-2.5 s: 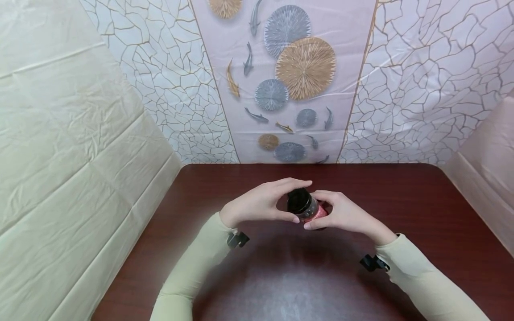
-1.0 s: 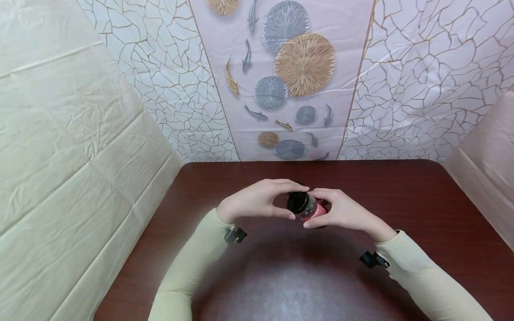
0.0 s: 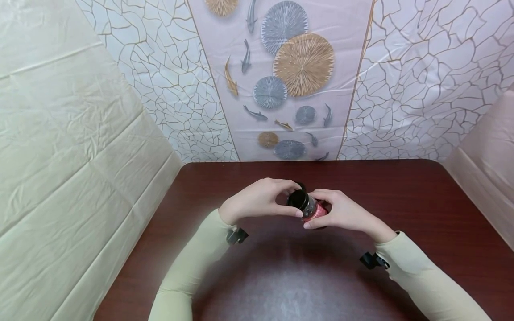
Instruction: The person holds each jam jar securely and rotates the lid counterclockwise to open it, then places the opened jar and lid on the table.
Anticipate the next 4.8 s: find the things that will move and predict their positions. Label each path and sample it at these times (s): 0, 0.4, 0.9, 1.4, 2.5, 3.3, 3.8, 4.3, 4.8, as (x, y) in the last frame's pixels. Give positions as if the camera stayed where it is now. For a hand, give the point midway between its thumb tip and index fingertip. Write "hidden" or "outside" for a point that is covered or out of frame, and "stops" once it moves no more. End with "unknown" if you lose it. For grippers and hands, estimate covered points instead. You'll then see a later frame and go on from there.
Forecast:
glass jam jar with red label: (311, 210) (311, 209) (311, 209) (312, 208) (312, 206) (315, 203) (317, 203) stops
black jar lid with white inside: (297, 201) (298, 199) (294, 196) (289, 188) (275, 175) (261, 164) (258, 162) (256, 164) (252, 168)
left hand: (306, 205) (303, 203) (302, 200) (299, 193) (285, 177) (269, 166) (266, 164) (263, 167) (259, 168)
right hand: (307, 214) (307, 213) (308, 212) (309, 212) (310, 210) (314, 207) (316, 206) stops

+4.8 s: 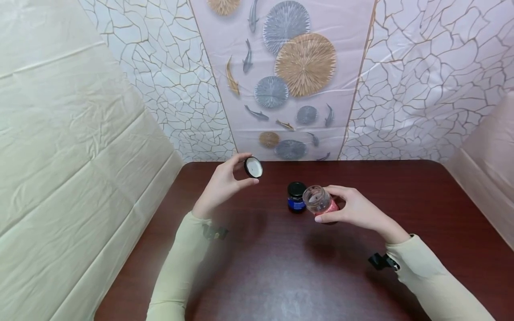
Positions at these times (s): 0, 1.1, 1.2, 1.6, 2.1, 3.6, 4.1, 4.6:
black jar lid with white inside: (253, 168) (244, 170) (242, 171) (240, 176) (237, 184) (231, 194) stops
left hand: (260, 168) (251, 170) (250, 171) (248, 175) (245, 183) (237, 193) stops

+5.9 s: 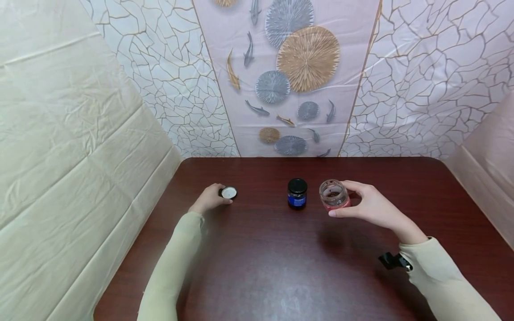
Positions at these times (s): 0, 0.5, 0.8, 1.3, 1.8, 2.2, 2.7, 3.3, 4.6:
glass jam jar with red label: (335, 197) (335, 197) (336, 197) (337, 197) (337, 197) (337, 195) (342, 187) (344, 182) (354, 176)
right hand: (332, 199) (332, 200) (333, 199) (335, 199) (334, 199) (334, 196) (340, 187) (343, 183) (352, 180)

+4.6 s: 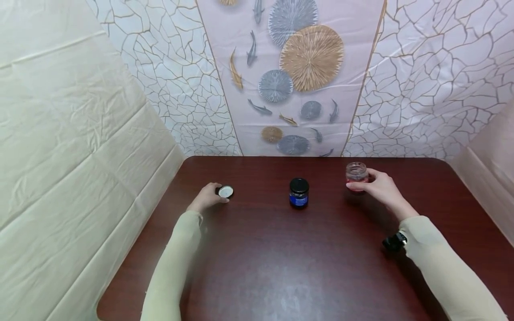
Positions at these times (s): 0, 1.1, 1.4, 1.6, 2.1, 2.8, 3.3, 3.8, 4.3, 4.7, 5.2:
glass jam jar with red label: (357, 177) (359, 179) (361, 180) (362, 181) (363, 183) (365, 183) (368, 184) (371, 186) stops
right hand: (355, 180) (358, 181) (360, 182) (361, 184) (361, 185) (363, 186) (366, 186) (370, 184) (374, 179) (376, 177) (379, 171)

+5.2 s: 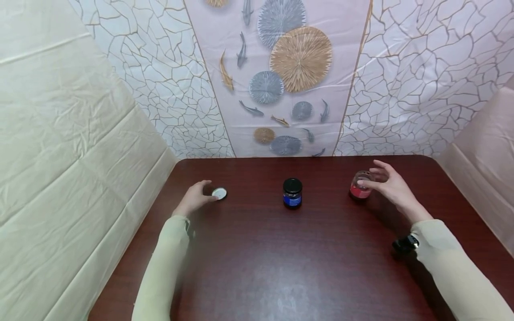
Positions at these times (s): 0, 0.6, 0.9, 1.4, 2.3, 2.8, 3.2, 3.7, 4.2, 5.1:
left hand: (220, 187) (216, 178) (215, 173) (217, 172) (228, 177) (234, 180) (237, 182) (243, 182) (254, 182) (267, 185)
right hand: (370, 169) (371, 164) (372, 161) (371, 158) (353, 166) (340, 175) (337, 179) (334, 181) (327, 183) (310, 191)

